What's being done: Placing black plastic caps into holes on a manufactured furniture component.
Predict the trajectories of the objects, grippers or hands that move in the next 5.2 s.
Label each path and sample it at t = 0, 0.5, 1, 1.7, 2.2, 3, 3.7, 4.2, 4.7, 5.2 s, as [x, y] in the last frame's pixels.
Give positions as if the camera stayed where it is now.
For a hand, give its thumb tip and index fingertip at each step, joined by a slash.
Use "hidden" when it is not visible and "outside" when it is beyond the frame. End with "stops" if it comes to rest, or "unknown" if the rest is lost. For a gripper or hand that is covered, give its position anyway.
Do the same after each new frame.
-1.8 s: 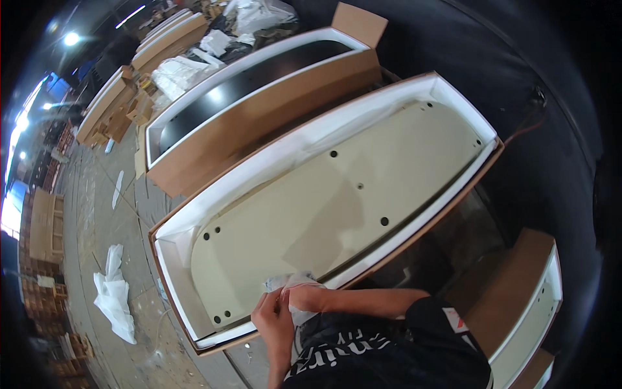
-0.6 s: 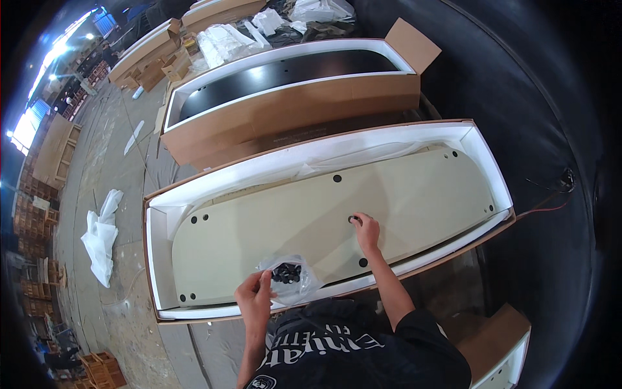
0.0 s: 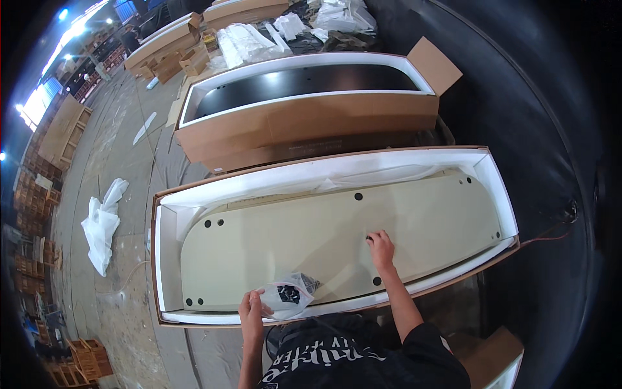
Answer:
left hand: [254, 293]/[264, 292] [239, 298]/[256, 293] [270, 306]/[269, 310] [273, 305]/[271, 309] [273, 305]/[270, 311] [273, 304]/[270, 311] [268, 309]/[266, 313] stops

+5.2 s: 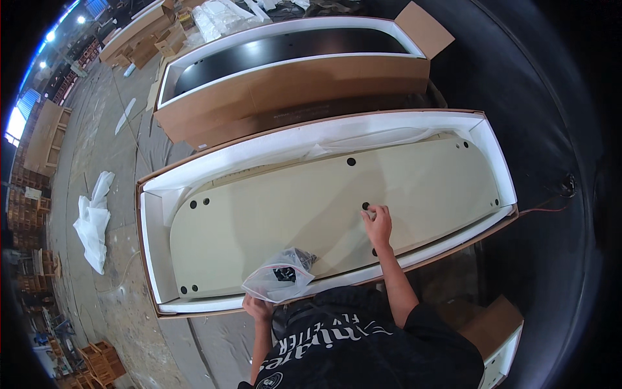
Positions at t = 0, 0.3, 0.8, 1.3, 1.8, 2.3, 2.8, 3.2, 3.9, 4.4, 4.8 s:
left hand: [264, 291]/[262, 290] [264, 290]/[262, 291] [265, 290]/[262, 291] [265, 290]/[262, 290] [264, 291]/[262, 291] [263, 291]/[263, 292] [263, 290]/[262, 293] [264, 289]/[263, 293] [264, 289]/[263, 293] [247, 285]/[255, 287] [260, 273]/[257, 269]
right hand: [362, 216]/[369, 210] [363, 210]/[372, 204] [362, 213]/[369, 208] [364, 210]/[369, 207] [370, 205]/[372, 202] [366, 205]/[371, 206] [370, 202]/[370, 203] [368, 204]/[369, 205] [368, 204]/[368, 205] [368, 204]/[368, 204] [356, 217]/[359, 213]

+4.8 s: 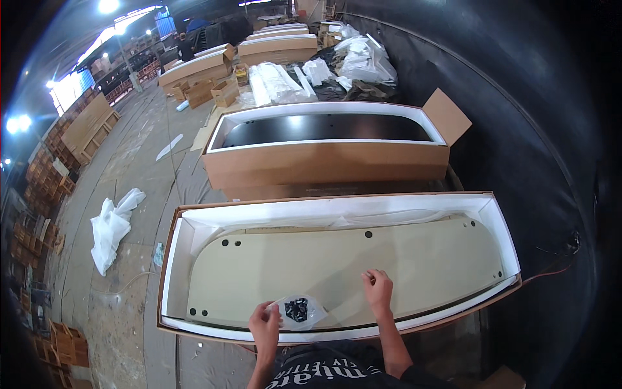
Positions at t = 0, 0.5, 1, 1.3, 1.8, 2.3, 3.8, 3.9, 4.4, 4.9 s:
clear plastic bag of black caps: [297, 312] [360, 330] outside outside outside [473, 387] [502, 297] [500, 299] [490, 305] [489, 302]
left hand: [275, 307]/[273, 304] [373, 340]/[376, 328] outside outside outside [474, 384]/[474, 382] [498, 303]/[496, 302] [494, 305]/[493, 304] [482, 314]/[478, 319] [481, 315]/[477, 317]
right hand: [366, 277]/[368, 274] [376, 350]/[372, 343] outside outside outside outside [487, 280]/[486, 277] stops

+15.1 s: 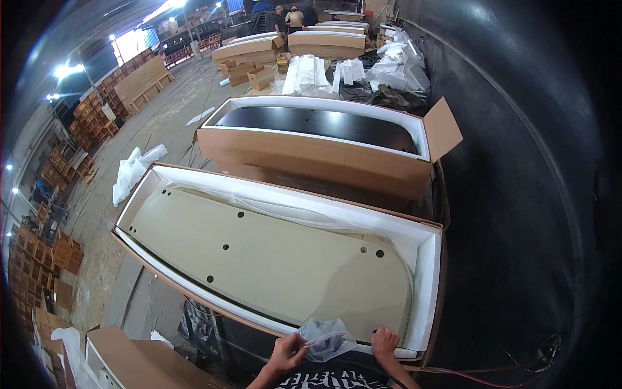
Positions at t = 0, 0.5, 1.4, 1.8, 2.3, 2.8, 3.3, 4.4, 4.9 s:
clear plastic bag of black caps: [327, 339] [328, 341] [336, 331] [337, 331] [332, 330] [332, 336] [318, 329] stops
black plastic cap: hidden hidden hidden hidden [325, 329] [337, 332] [371, 251] hidden hidden
left hand: [307, 348]/[304, 344] [322, 326]/[321, 328] [339, 344]/[335, 341] [332, 339]/[329, 336] [318, 328]/[317, 328] [311, 329]/[309, 330] [284, 319]/[289, 325] stops
right hand: [375, 335]/[379, 336] [339, 335]/[338, 332] [320, 351]/[317, 344] [317, 351]/[320, 345] [326, 343]/[325, 338] [344, 329]/[336, 327] [366, 251]/[368, 248] [366, 249]/[366, 249] [366, 240]/[372, 246]

